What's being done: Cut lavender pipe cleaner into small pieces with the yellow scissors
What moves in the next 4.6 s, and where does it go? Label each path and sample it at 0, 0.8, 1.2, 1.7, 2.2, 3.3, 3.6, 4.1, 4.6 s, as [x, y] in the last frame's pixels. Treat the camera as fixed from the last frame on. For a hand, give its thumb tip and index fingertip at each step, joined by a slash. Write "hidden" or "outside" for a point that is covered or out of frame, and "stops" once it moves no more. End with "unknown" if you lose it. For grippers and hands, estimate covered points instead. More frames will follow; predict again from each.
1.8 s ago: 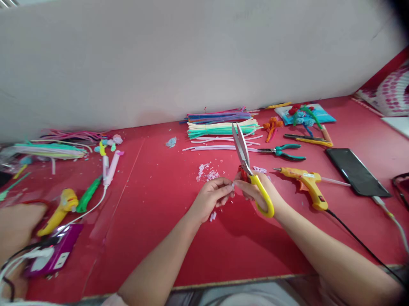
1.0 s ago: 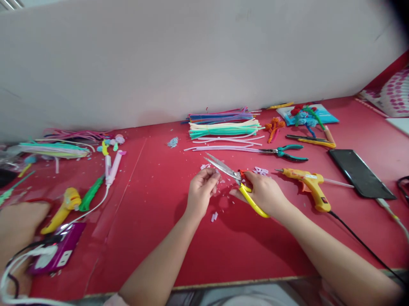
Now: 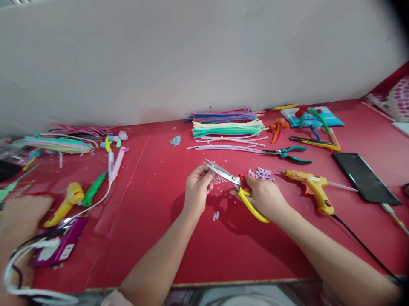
yellow-handled scissors: [238, 186] [245, 181] [254, 178] [249, 182] [237, 187] [237, 187] [239, 186] [256, 176] [249, 180]
short lavender pipe cleaner piece: [210, 168] [222, 172] [239, 191] [234, 184] [210, 169] [209, 167] [211, 165] [234, 183] [239, 190]
left hand: [214, 172]/[215, 173] [222, 174]/[223, 177] [240, 191]/[240, 197] [235, 188]/[235, 189] [212, 171]/[212, 172] [211, 171]/[212, 171] [212, 170]/[212, 170] [235, 186]/[235, 188] [239, 192]/[240, 196]
right hand: [237, 192]/[249, 192] [241, 186]/[249, 189] [244, 188]/[244, 191] [241, 188]/[247, 190] [235, 192]/[245, 190] [236, 192]/[248, 194] [239, 190]/[251, 194] [246, 185]/[244, 186] [244, 190]/[248, 192]

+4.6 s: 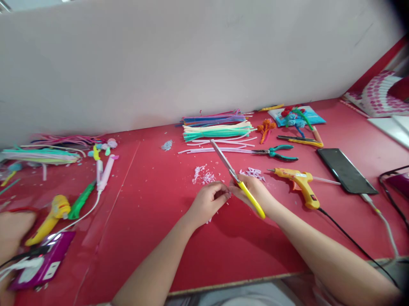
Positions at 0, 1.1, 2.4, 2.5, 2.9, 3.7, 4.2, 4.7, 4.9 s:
yellow-handled scissors: [238, 181] [248, 166] [239, 180] [237, 181] [242, 177] [232, 187] [235, 182] [241, 180] [241, 175]
short lavender pipe cleaner piece: hidden [211, 219] [229, 197] [229, 198] [226, 194] [224, 193] [207, 180] stops
left hand: [229, 194]/[231, 197] [208, 221]/[205, 223] [227, 221]/[225, 221] [226, 206]/[226, 207] [226, 196]/[224, 199] [223, 195]/[222, 196] [208, 182]/[208, 182] stops
right hand: [234, 191]/[238, 193] [246, 175]/[250, 177] [235, 194]/[239, 199] [235, 194]/[237, 199] [237, 188]/[240, 193] [229, 195]/[231, 195] [240, 187]/[243, 183] [247, 184]/[249, 176] [246, 182]/[252, 177]

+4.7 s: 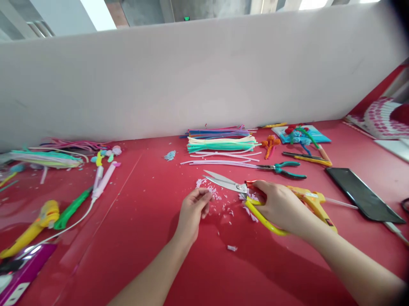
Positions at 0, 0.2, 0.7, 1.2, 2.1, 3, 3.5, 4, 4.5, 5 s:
yellow-handled scissors: [245, 195] [246, 190] [244, 202] [238, 208] [237, 212] [235, 213] [236, 213] [240, 203] [249, 212] [247, 212]
short lavender pipe cleaner piece: [210, 191] [211, 192] [210, 192] [206, 193] [204, 193] [202, 192] [202, 191] [202, 189] [234, 216] [235, 218]
left hand: [210, 194]/[209, 195] [210, 195]/[209, 196] [210, 194]/[210, 195] [209, 196]/[209, 197] [205, 196]/[206, 195] [203, 196]/[204, 195] [203, 196]/[204, 195] [202, 194]/[204, 194] [232, 221]/[237, 226] [230, 219]/[233, 223]
right hand: [253, 200]/[254, 191] [251, 197]/[258, 193] [247, 211]/[257, 208] [241, 218]/[255, 213] [240, 219]/[252, 215] [237, 221]/[249, 217] [240, 221]/[250, 217] [243, 211]/[252, 206] [241, 218]/[247, 223] [243, 220]/[246, 221]

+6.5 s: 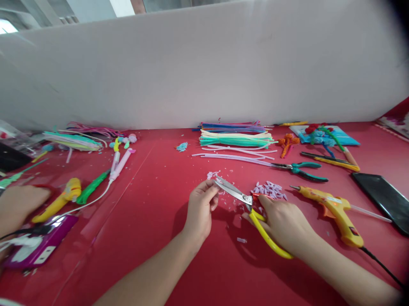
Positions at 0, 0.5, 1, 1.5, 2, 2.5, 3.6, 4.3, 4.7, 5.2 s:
yellow-handled scissors: [251, 207] [250, 207] [249, 209] [252, 205] [258, 197] [267, 201] [252, 208] [250, 208] [250, 208] [257, 198]
short lavender pipe cleaner piece: [217, 184] [216, 183] [216, 181] [217, 178] [225, 183] [251, 212] [221, 186] [219, 184] [219, 184] [223, 183]
left hand: [218, 188]/[220, 188] [217, 186]/[217, 184] [217, 186]/[218, 185] [218, 185]/[218, 185] [225, 188]/[226, 189] [251, 215]/[250, 221] [222, 189]/[222, 187] stops
right hand: [253, 215]/[263, 211] [252, 216]/[264, 213] [251, 216]/[261, 214] [254, 212]/[265, 213] [258, 203]/[266, 205] [256, 211]/[259, 214] [253, 216]/[265, 214] [252, 214]/[264, 213] [251, 214]/[263, 214] [258, 206]/[269, 205]

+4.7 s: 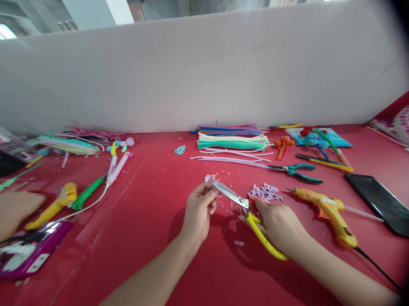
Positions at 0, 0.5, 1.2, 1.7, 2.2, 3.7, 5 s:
yellow-handled scissors: [247, 211] [253, 200] [266, 202] [262, 209] [248, 209] [261, 206] [274, 183]
short lavender pipe cleaner piece: [215, 187] [220, 187] [248, 212] [246, 216] [216, 190] [241, 207] hidden
left hand: [217, 191]/[217, 192] [220, 191]/[219, 191] [247, 216]/[248, 217] [250, 220]/[246, 219] [219, 193]/[218, 194] [242, 210]/[240, 211] [227, 206]/[235, 204]
right hand: [248, 217]/[260, 217] [255, 209]/[266, 207] [254, 213]/[255, 215] [255, 216]/[258, 219] [249, 215]/[261, 213] [252, 211]/[252, 213] [272, 190]/[275, 193]

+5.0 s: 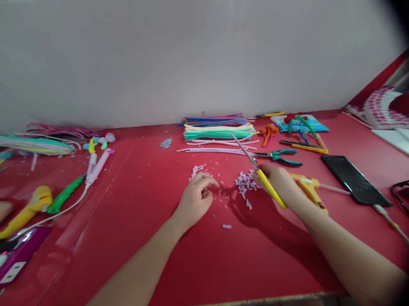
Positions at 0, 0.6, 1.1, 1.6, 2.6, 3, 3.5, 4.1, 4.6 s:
yellow-handled scissors: [258, 169] [244, 191] [246, 189] [240, 200] [241, 203] [241, 200] [242, 198] [235, 195] [234, 197]
short lavender pipe cleaner piece: [226, 226] [230, 207] [211, 185] [212, 184] [231, 204] [231, 204] [220, 192] [199, 179] [198, 179]
left hand: [212, 195]/[220, 192] [226, 208]/[229, 209] [210, 187]/[211, 187] [211, 187]/[211, 189] [229, 206]/[231, 206] [228, 207]/[229, 207] [221, 194]/[221, 195] [202, 180]/[201, 182] [200, 180]/[201, 182]
right hand: [255, 176]/[258, 179] [241, 198]/[244, 203] [238, 200]/[239, 200] [237, 203]/[242, 206] [238, 206]/[242, 208] [236, 206]/[239, 208] [237, 203]/[240, 205] [236, 201]/[247, 198] [235, 202]/[247, 201]

